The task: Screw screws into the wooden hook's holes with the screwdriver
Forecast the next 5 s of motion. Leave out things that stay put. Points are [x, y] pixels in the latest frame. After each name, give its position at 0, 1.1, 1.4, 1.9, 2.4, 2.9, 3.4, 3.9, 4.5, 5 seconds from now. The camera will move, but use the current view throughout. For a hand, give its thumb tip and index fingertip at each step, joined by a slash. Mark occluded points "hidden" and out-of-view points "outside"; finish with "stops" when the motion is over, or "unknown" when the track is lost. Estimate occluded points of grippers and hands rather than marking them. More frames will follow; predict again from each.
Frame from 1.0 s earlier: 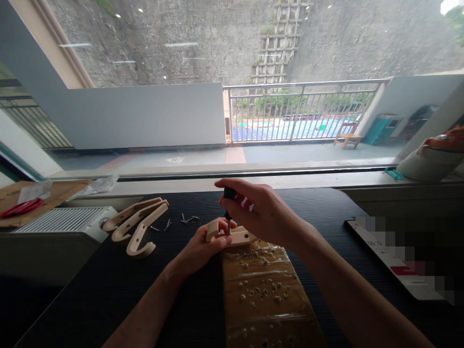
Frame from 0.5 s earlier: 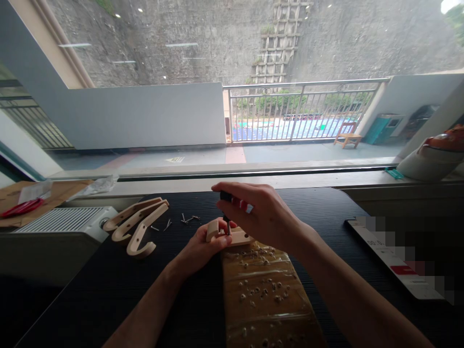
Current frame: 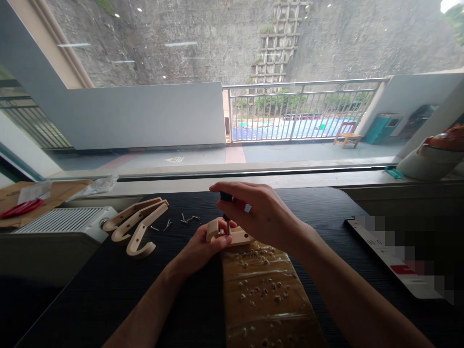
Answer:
right hand: [224, 206]/[211, 191] [229, 194]/[222, 183] [227, 197]/[217, 187] [227, 195]/[218, 185] [228, 196]/[221, 183] [229, 196]/[221, 184] [229, 195]/[224, 181] [228, 199]/[218, 184] [233, 196]/[218, 181] [228, 201]/[218, 181]

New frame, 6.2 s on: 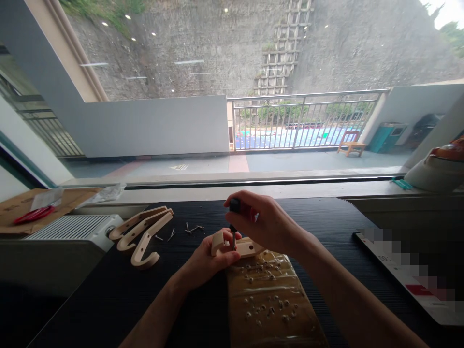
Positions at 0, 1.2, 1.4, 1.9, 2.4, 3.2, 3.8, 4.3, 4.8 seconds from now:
black and red screwdriver: [234, 217] [237, 216] [237, 215] [232, 220] [235, 218] [238, 218] [282, 215] [280, 233] [291, 244]
right hand: [229, 217]/[229, 212] [233, 213]/[233, 210] [231, 211]/[237, 212] [226, 221]/[227, 219] [230, 215]/[228, 209] [228, 216]/[237, 218] [268, 221]/[268, 223] [278, 248]/[272, 247] [294, 259]/[293, 256]

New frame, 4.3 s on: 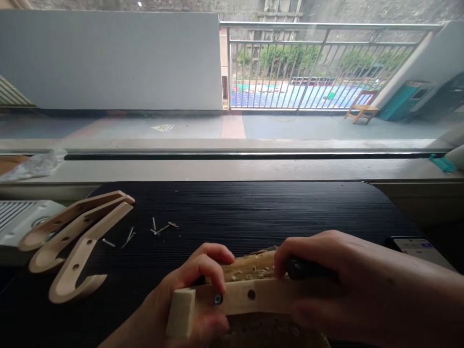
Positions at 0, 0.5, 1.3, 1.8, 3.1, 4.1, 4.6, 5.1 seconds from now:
black and red screwdriver: [304, 270] [323, 291] hidden hidden [207, 304] [214, 323] hidden hidden
wooden hook: [239, 297] [240, 303] [236, 303] [232, 313] [232, 317] [232, 317] [229, 308] [227, 311]
small metal screw: [218, 299] [218, 301] [216, 305] [214, 312] [216, 320] [215, 318] hidden hidden
left hand: [220, 323]/[216, 300] [224, 326]/[219, 301] [225, 335]/[220, 309] [226, 342]/[217, 314] [227, 343]/[219, 315] [230, 344]/[220, 311] [224, 322]/[226, 298] [223, 319]/[220, 307]
right hand: [303, 310]/[288, 295] [335, 334]/[330, 323] unknown

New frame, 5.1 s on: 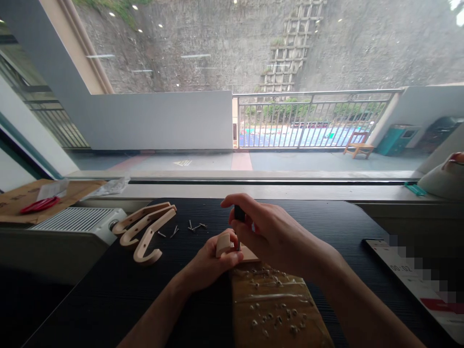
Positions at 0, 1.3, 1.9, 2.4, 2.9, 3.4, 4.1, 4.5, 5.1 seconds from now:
right hand: [238, 225]/[223, 208] [238, 220]/[228, 209] [239, 219]/[230, 210] stops

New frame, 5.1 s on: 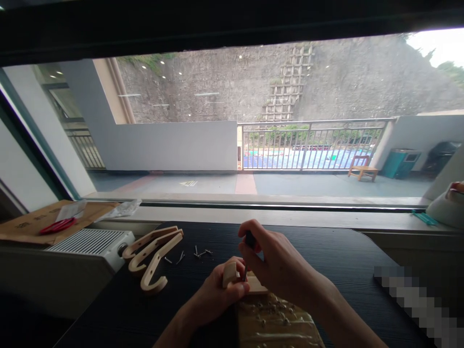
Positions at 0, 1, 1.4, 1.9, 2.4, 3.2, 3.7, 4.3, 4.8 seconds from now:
left hand: [249, 287]/[250, 280] [249, 287]/[251, 282] [249, 287]/[248, 281] [251, 287]/[250, 280] [249, 287]/[245, 280] [248, 304]/[249, 279] [249, 296]/[248, 281] [249, 294]/[247, 281] [249, 285]/[250, 281]

